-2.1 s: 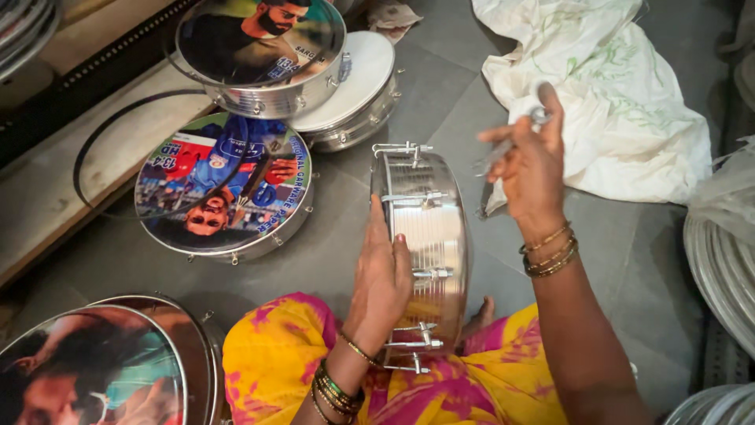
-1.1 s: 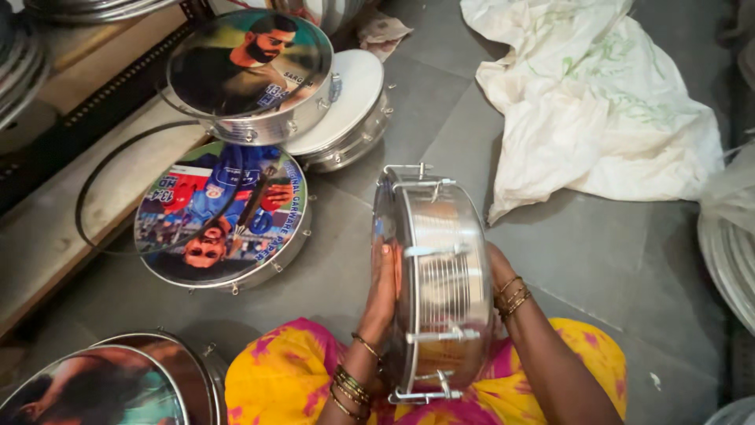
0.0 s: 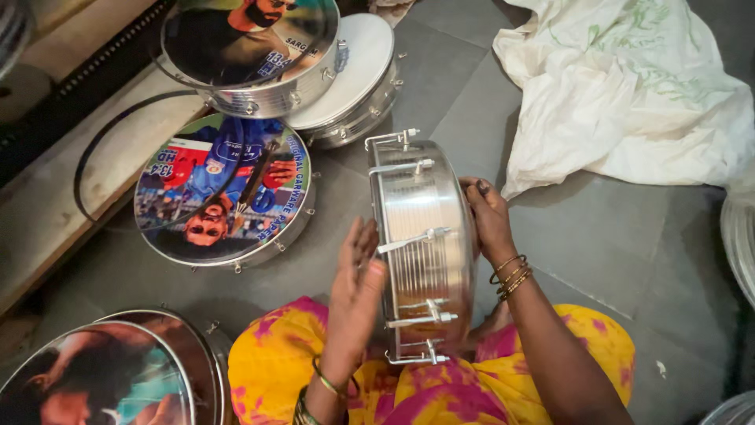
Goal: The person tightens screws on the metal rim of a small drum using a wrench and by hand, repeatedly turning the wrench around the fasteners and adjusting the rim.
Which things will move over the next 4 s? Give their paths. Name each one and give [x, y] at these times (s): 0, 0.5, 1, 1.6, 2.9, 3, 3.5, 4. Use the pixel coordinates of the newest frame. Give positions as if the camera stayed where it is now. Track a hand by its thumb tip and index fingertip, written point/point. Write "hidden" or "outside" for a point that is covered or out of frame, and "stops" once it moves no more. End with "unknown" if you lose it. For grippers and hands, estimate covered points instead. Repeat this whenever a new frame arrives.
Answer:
small ribbed steel drum: [422, 250] [407, 251] [404, 255] [402, 255] [390, 253] [388, 253] [392, 256] [387, 250]
small steel wrench: hidden hidden hidden [505, 227] [433, 231] [431, 243] [429, 174] [418, 238]
left hand: [377, 264]/[358, 225] [374, 275]/[351, 259] [374, 264]/[344, 244] [374, 269]/[349, 226] [372, 275]/[341, 225] stops
right hand: [470, 188]/[458, 183] [464, 197]/[451, 190] [471, 193]/[463, 197] [508, 214]/[522, 165] [437, 221]/[436, 212] [425, 252]/[424, 258] [428, 147]/[430, 131] [412, 235]/[408, 234]

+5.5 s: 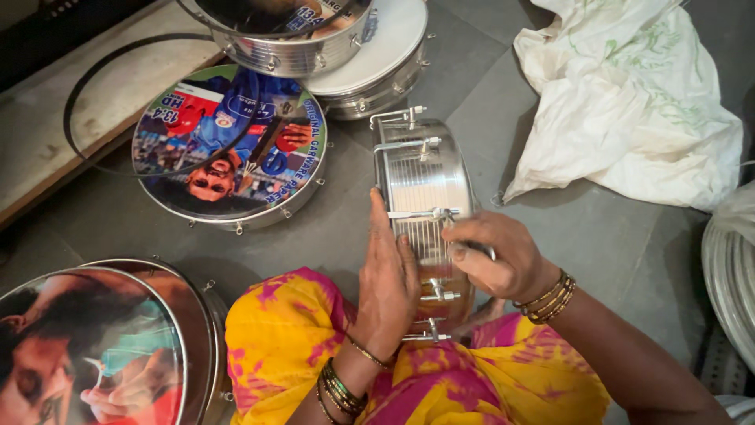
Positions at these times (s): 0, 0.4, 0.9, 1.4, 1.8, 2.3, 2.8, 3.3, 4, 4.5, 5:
small steel wrench: [470, 240] [454, 169] [463, 214] [484, 193] [454, 184] [481, 212] [449, 169] [467, 227] [466, 213] [449, 171] [467, 230]
right hand: [456, 240]/[457, 243] [454, 136]/[451, 121] [459, 217]/[456, 211] [488, 184]/[481, 176] [459, 175]/[462, 142] [484, 207]/[485, 194] [435, 141]/[429, 121] [458, 227]/[452, 229] [470, 208]/[466, 193] [436, 146]/[429, 128] [453, 236]/[454, 236]

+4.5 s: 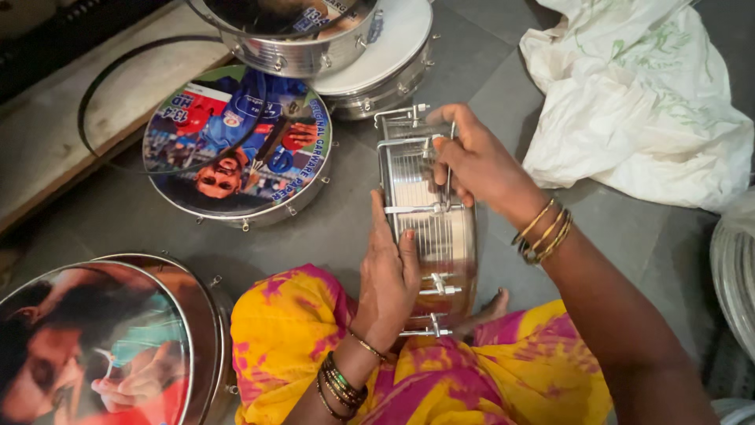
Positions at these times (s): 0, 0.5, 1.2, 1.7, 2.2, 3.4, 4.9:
small steel wrench: [451, 166] [468, 224] [475, 188] [476, 185] [449, 168] [473, 175] [466, 158]
right hand: [438, 142]/[431, 125] [454, 230]/[454, 229] [479, 174]/[486, 143] [478, 181]/[488, 150] [444, 151]/[436, 117] [475, 164]/[483, 123] [457, 137]/[455, 94]

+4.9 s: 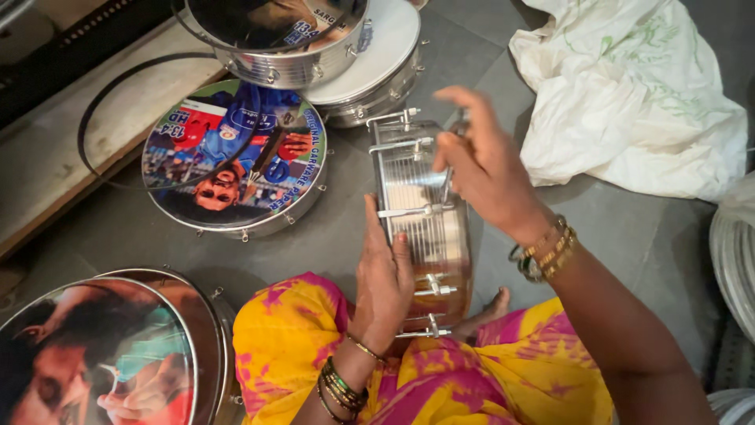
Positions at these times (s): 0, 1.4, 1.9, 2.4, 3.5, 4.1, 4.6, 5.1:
small ribbed steel drum: [422, 224] [450, 244] [438, 239] [420, 244] [424, 208] [447, 200] [442, 199] [448, 199]
small steel wrench: [453, 159] [519, 183] hidden hidden hidden [532, 181] [480, 145] [501, 174]
left hand: [399, 232]/[364, 196] [423, 192]/[389, 154] [403, 196]/[373, 159] [379, 213]/[351, 176] [394, 208]/[362, 165] [432, 191]/[391, 150] [425, 191]/[394, 147] [437, 189]/[402, 149]
right hand: [443, 140]/[439, 99] [524, 155]/[536, 108] [471, 202]/[472, 221] [433, 228]/[427, 235] [509, 151]/[508, 171] [547, 173]/[561, 131] [488, 117]/[483, 95] [512, 167]/[516, 142]

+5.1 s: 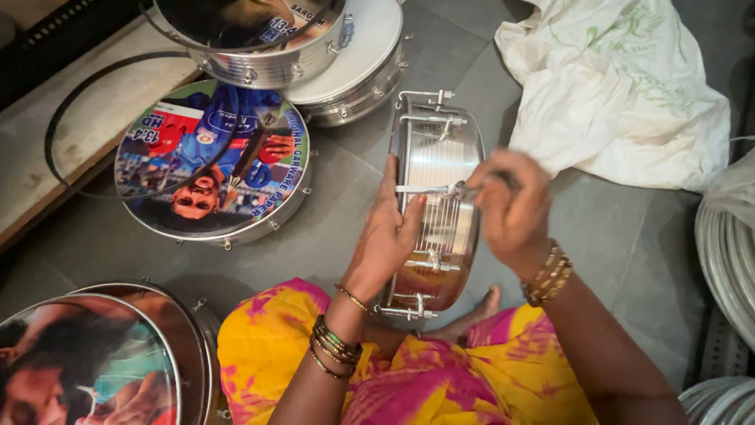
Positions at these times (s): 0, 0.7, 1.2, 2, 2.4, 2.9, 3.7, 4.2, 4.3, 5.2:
small steel wrench: [486, 183] [496, 183] [485, 161] [481, 182] [492, 139] [478, 149] [469, 147] [479, 197] stops
left hand: [422, 197]/[385, 155] [410, 188]/[388, 155] [413, 190]/[383, 195] [409, 194]/[382, 183] [398, 193]/[377, 182] [404, 198]/[385, 186] [409, 195]/[389, 184] stops
right hand: [497, 175]/[501, 151] [503, 175]/[519, 152] [493, 150]/[501, 118] [484, 171]/[493, 144] [506, 110]/[517, 79] [478, 134]/[487, 99] [471, 119]/[470, 92] [482, 189]/[478, 180] [482, 182]/[489, 159] [480, 184]/[494, 158]

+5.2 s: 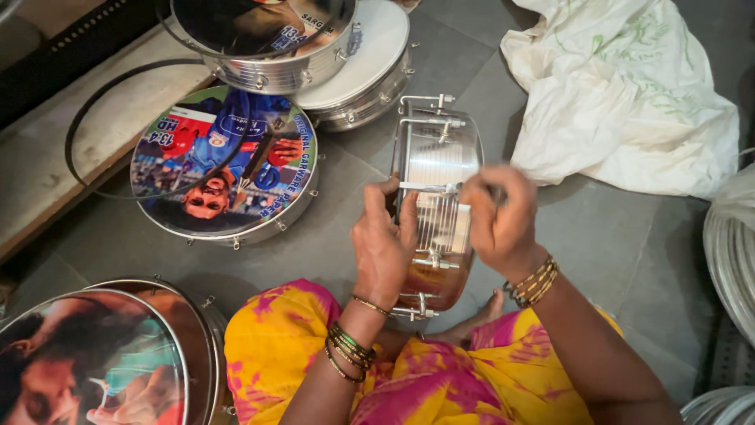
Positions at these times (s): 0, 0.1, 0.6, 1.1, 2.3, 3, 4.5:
small steel wrench: [479, 190] [479, 156] [491, 166] [468, 147] [473, 188] [501, 153] [471, 146]
right hand: [479, 183]/[492, 158] [479, 147]/[490, 115] [497, 156]/[515, 122] [464, 113]/[458, 95] [479, 182]/[488, 161] [506, 138]/[516, 107] [466, 119]/[466, 86]

